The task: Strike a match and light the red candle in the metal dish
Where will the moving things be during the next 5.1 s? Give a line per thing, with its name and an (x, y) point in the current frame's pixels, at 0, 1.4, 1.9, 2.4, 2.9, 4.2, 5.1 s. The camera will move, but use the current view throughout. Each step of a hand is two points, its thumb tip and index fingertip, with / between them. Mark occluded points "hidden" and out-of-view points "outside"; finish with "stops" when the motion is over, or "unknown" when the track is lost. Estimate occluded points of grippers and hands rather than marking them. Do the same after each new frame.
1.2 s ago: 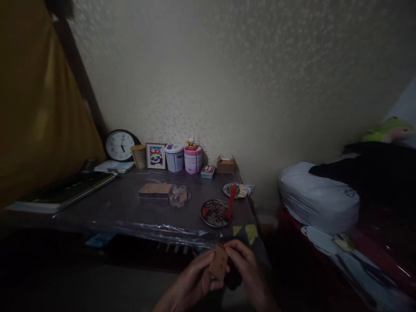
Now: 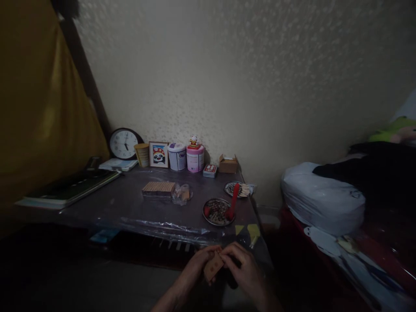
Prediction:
small brown matchbox: (213, 266) (213, 275) (213, 276) (214, 273) (210, 261) (209, 253) (209, 253)
left hand: (213, 251)/(221, 248) (221, 259)/(226, 260) (221, 262)/(226, 263) (219, 261)/(225, 258) (212, 249)/(218, 243) (210, 242)/(214, 235) (211, 242)/(215, 235)
right hand: (223, 253)/(220, 259) (224, 263)/(222, 265) (225, 264)/(224, 268) (227, 262)/(227, 264) (232, 253)/(227, 251) (225, 257)/(226, 261) (224, 259)/(226, 263)

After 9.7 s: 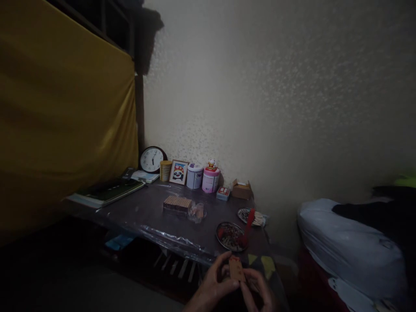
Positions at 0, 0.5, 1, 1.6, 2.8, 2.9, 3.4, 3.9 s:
wooden matchstick: hidden hidden (251, 272) (260, 271) (257, 260) (246, 261) (242, 262) hidden
left hand: (235, 285)/(232, 254) (232, 278)/(232, 253) (232, 277)/(232, 256) (232, 281)/(232, 256) (230, 272)/(231, 257) stops

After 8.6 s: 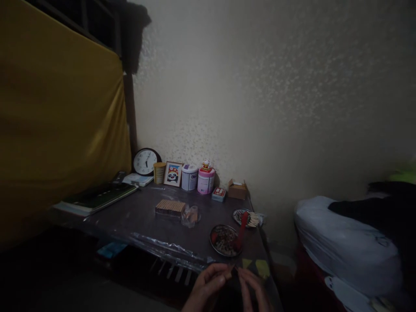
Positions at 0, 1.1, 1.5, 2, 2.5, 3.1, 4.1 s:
small brown matchbox: (226, 276) (222, 274) (229, 274) (223, 270) (215, 268) (206, 265) (207, 265)
wooden matchstick: hidden (259, 267) (245, 271) (256, 267) (256, 262) (257, 256) (258, 229)
left hand: (223, 277)/(225, 268) (220, 270)/(222, 266) (227, 273)/(228, 268) (218, 269)/(220, 266) (211, 263)/(214, 260) (204, 260)/(208, 259) (204, 261)/(208, 260)
right hand: (245, 282)/(240, 274) (265, 276)/(263, 273) (252, 286)/(246, 278) (265, 276)/(261, 273) unknown

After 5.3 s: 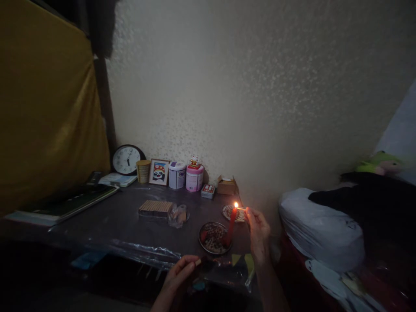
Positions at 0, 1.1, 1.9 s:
wooden matchstick: (241, 209) (241, 208) (277, 204)
right hand: (248, 211)/(247, 210) (247, 209)/(246, 209) (284, 209)/(282, 213)

